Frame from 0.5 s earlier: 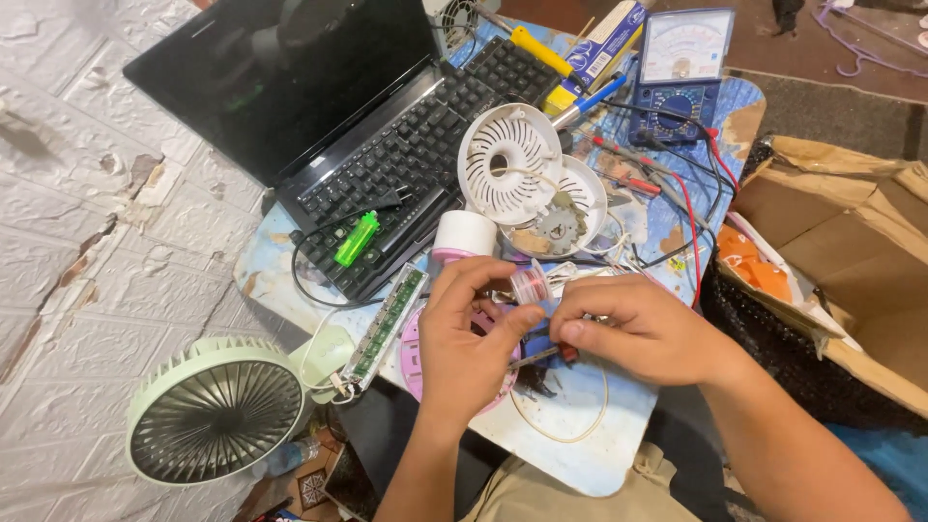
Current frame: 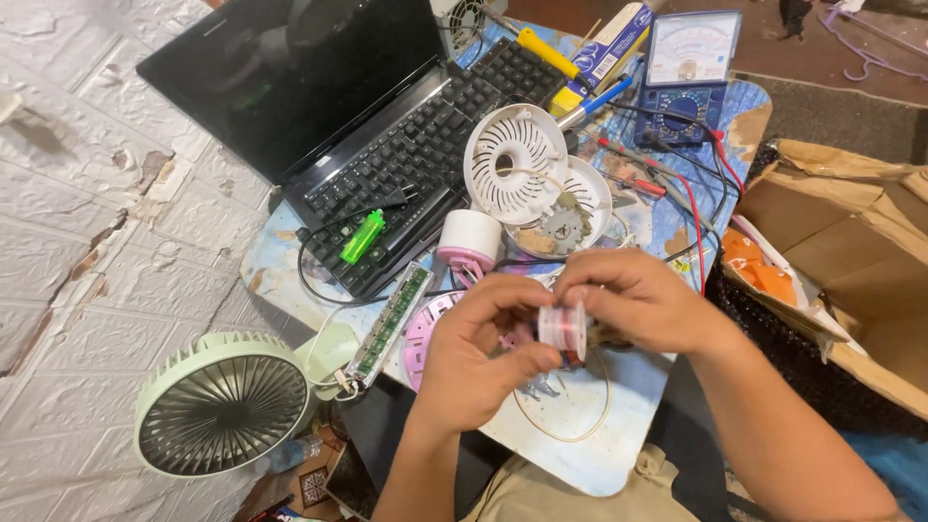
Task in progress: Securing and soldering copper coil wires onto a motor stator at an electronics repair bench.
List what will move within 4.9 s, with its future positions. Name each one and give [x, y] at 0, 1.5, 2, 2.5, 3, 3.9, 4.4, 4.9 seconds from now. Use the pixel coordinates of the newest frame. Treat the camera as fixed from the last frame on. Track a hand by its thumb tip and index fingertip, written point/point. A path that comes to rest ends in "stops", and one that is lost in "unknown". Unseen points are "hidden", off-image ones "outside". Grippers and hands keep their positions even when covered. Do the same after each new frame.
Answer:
small clear wire spool with red label: [563, 329] [549, 311] [567, 327] [542, 297] [538, 282] [542, 307] [526, 278] [537, 291]
left hand: [557, 352]/[546, 299] [550, 338]/[531, 288] [569, 348]/[561, 305] [555, 321]/[528, 278] [543, 304]/[523, 267] [547, 329]/[536, 292] [534, 301]/[513, 268] [540, 317]/[521, 272]
right hand: [572, 297]/[556, 308] [560, 315]/[558, 329] [578, 283]/[569, 296] [568, 322]/[551, 339] [561, 333]/[562, 350] [573, 313]/[564, 329] [566, 335]/[558, 351] [555, 329]/[538, 337]

